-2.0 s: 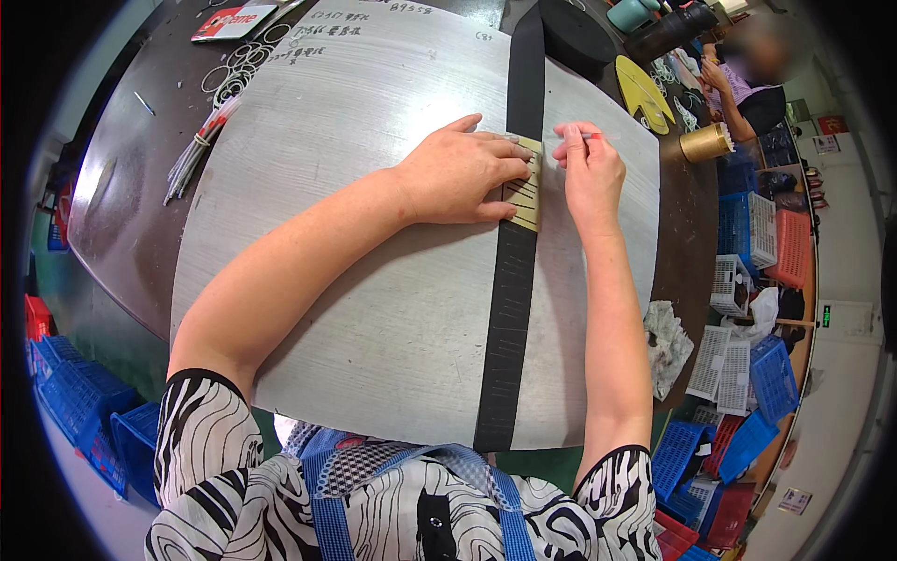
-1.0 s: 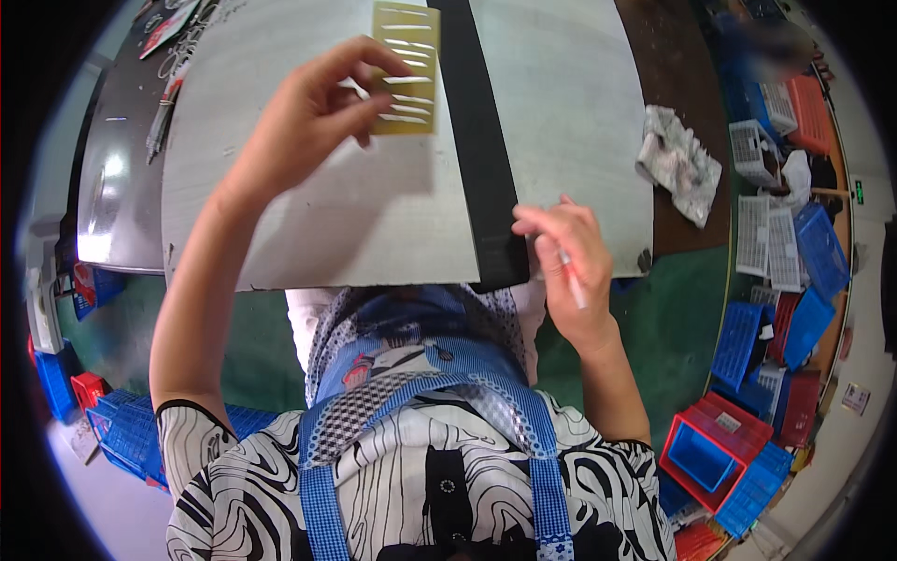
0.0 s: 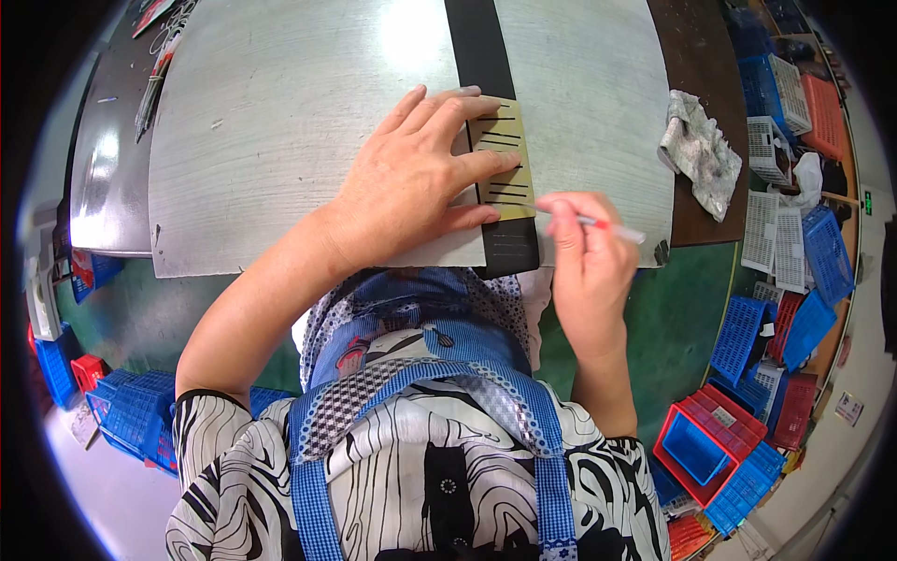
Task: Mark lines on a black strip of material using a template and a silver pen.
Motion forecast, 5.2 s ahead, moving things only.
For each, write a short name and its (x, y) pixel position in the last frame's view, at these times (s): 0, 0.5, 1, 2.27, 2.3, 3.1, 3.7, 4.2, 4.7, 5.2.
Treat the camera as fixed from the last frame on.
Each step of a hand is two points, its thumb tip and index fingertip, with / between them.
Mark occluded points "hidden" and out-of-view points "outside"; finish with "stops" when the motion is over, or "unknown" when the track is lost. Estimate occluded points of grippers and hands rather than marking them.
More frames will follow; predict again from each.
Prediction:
yellow slotted template: (500, 158) (502, 161) (504, 161) (505, 162) (506, 162) (516, 200) (487, 50) (493, 56) stops
silver pen with red band: (589, 222) (562, 211) (590, 176) (585, 122) (575, 118) (610, 121) (590, 115) (560, 104) (560, 68) (560, 55)
left hand: (486, 205)/(514, 156) (489, 208)/(513, 140) (490, 212)/(507, 116) (489, 217)/(514, 133) (488, 220)/(511, 147) (489, 159)/(518, 151) (462, 72)/(493, 40) (470, 81)/(491, 53) (476, 93)/(492, 38) (480, 92)/(493, 21)
right hand: (547, 205)/(539, 207) (538, 191)/(531, 197) (553, 159)/(545, 166) (536, 110)/(531, 118) (531, 106)/(525, 115) (577, 100)/(563, 116) (571, 92)/(538, 97) (533, 88)/(526, 99) (524, 56)/(512, 70) (529, 44)/(524, 60)

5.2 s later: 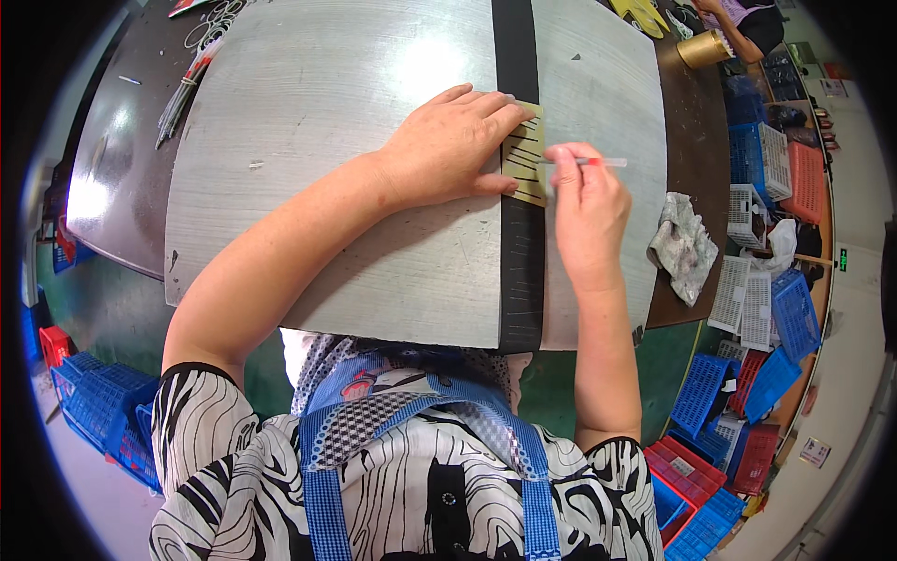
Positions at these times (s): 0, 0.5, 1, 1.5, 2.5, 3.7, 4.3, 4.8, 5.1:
yellow slotted template: (524, 153) (525, 153) (524, 154) (522, 156) (502, 50) (517, 70) stops
silver pen with red band: (583, 161) (570, 142) (582, 121) (565, 119) (618, 121) (574, 89) (560, 68) (566, 52) (571, 48)
left hand: (505, 180)/(530, 113) (506, 181)/(537, 102) (504, 181)/(530, 88) (504, 183)/(526, 90) (491, 73)/(507, 53) (505, 90)/(514, 69) (502, 92)/(514, 44) (502, 92)/(522, 27) (501, 92)/(523, 21)
right hand: (559, 148)/(549, 157) (553, 128)/(540, 137) (555, 108)/(548, 120) (549, 104)/(537, 115) (612, 102)/(583, 101) (553, 75)/(542, 86) (547, 57)/(537, 70) (543, 41)/(536, 53) (548, 38)/(540, 51)

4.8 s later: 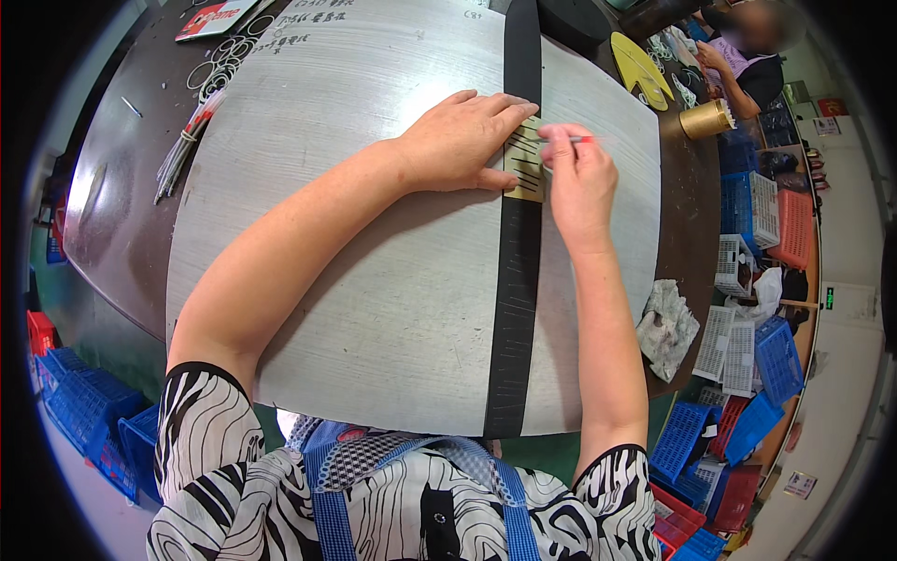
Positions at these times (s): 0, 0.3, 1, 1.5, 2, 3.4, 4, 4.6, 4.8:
yellow slotted template: (523, 157) (523, 159) (523, 157) (524, 156) (435, 136) (504, 348) (510, 359) stops
silver pen with red band: (572, 140) (578, 135) (553, 115) (560, 110) (545, 178) (546, 436) (570, 430) (571, 416) (558, 404)
long black strip of material: (521, 241) (521, 241) (521, 241) (521, 241) (499, 213) (514, 274) stops
left hand: (504, 177)/(531, 108) (503, 178)/(532, 102) (505, 185)/(516, 149) (505, 187)/(517, 150) (397, 125)/(416, 100) (459, 367)/(504, 349) (480, 379)/(516, 357) stops
right hand: (551, 129)/(542, 137) (556, 124)/(546, 134) (548, 104)/(536, 113) (546, 99)/(538, 111) (525, 160)/(517, 149) (528, 421)/(526, 409) (561, 419)/(540, 403) (543, 403)/(539, 400) (536, 393)/(533, 391)

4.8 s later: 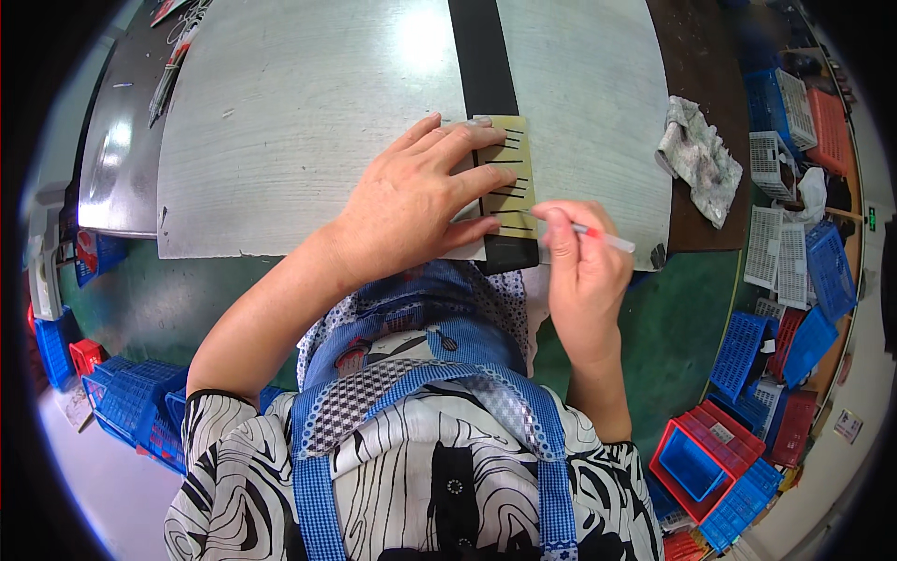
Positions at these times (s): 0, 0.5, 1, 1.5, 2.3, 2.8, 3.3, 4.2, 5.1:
yellow slotted template: (505, 177) (507, 178) (505, 178) (507, 182) (510, 181) (513, 212) (489, 52) (495, 76) (494, 79)
silver pen with red band: (579, 229) (560, 215) (588, 191) (560, 166) (576, 123) (612, 132) (594, 129) (550, 107) (538, 64)
left hand: (481, 219)/(510, 172) (485, 226)/(512, 138) (484, 227)/(506, 123) (484, 233)/(501, 182) (487, 232)/(506, 181) (492, 174)/(517, 157) (471, 77)/(493, 50) (483, 109)/(494, 71) (487, 111)/(498, 35)
right hand: (546, 214)/(543, 215) (537, 196)/(532, 197) (551, 173)/(546, 179) (532, 148)/(526, 154) (539, 110)/(536, 122) (577, 112)/(561, 128) (581, 106)/(548, 112) (528, 89)/(516, 107) (513, 53)/(504, 71)

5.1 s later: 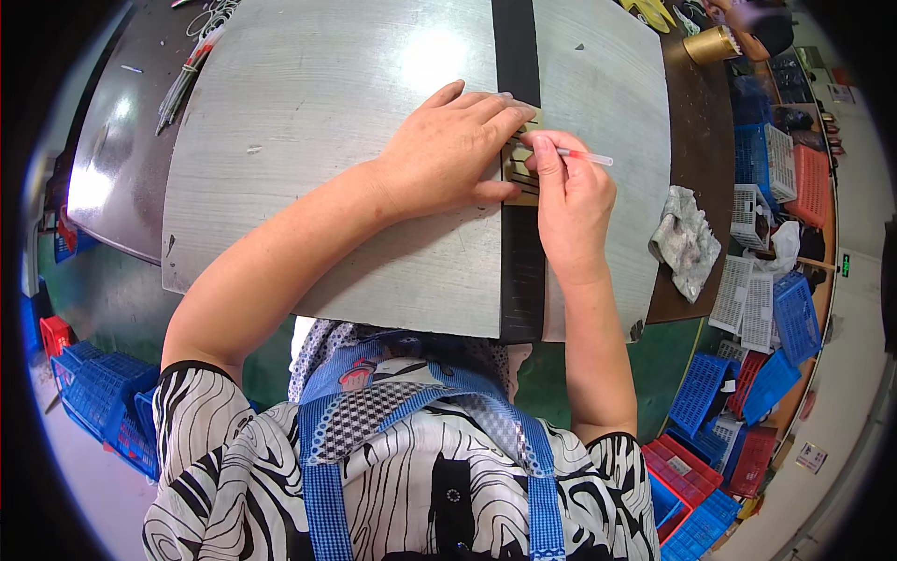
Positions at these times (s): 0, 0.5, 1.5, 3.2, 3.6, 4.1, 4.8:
yellow slotted template: (520, 157) (525, 154) (524, 154) (522, 68) stops
silver pen with red band: (565, 153) (593, 135) (571, 99) (593, 97) (575, 85) (582, 73) (569, 56)
left hand: (506, 185)/(530, 112) (507, 183)/(533, 95) (508, 193)/(516, 148) (509, 82)/(523, 68) (505, 96)/(517, 57) (505, 95)/(521, 43) (505, 94)/(527, 30)
right hand: (546, 140)/(531, 152) (567, 122)/(556, 134) (544, 89)/(536, 100) (556, 84)/(543, 96) (552, 72)/(539, 85) (559, 61)/(551, 73) (549, 45)/(539, 57)

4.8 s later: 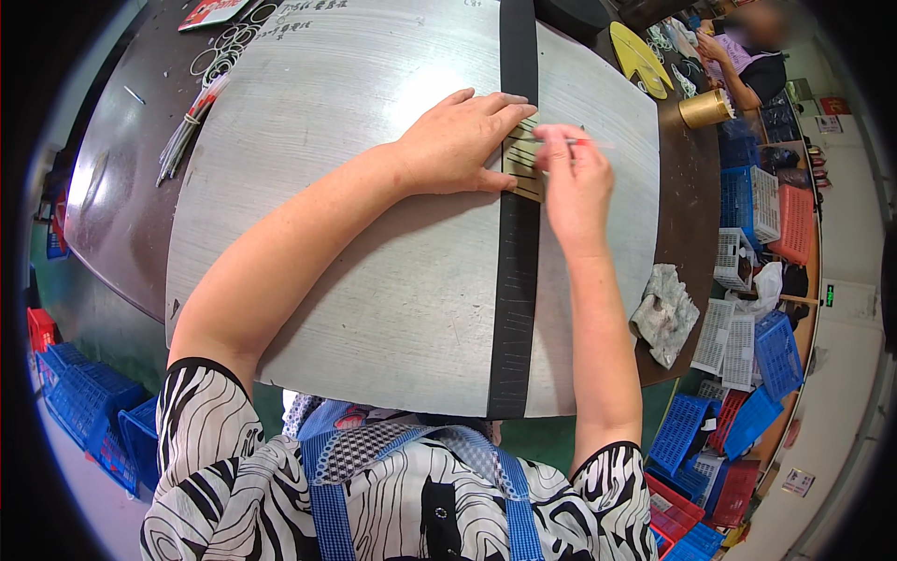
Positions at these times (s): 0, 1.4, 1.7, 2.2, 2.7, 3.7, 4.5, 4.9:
yellow slotted template: (523, 157) (523, 155) (523, 152) (438, 137) (486, 248) (513, 343) stops
silver pen with red band: (569, 142) (551, 104) (560, 100) (547, 286) (578, 415) (570, 403) (550, 381) (562, 364)
long black strip of material: (519, 241) (519, 241) (519, 241) (517, 241) (518, 262) stops
left hand: (503, 176)/(531, 109) (504, 184)/(517, 147) (504, 179)/(512, 146) (393, 132)/(417, 102) (465, 276)/(492, 243) (495, 363)/(525, 339) (494, 370)/(526, 314) (493, 373)/(527, 310)
right hand: (551, 131)/(540, 139) (541, 93)/(528, 104) (550, 89)/(538, 88) (529, 269)/(521, 260) (559, 392)/(551, 372) (544, 388)/(542, 382) (534, 366)/(528, 363) (541, 350)/(536, 347)

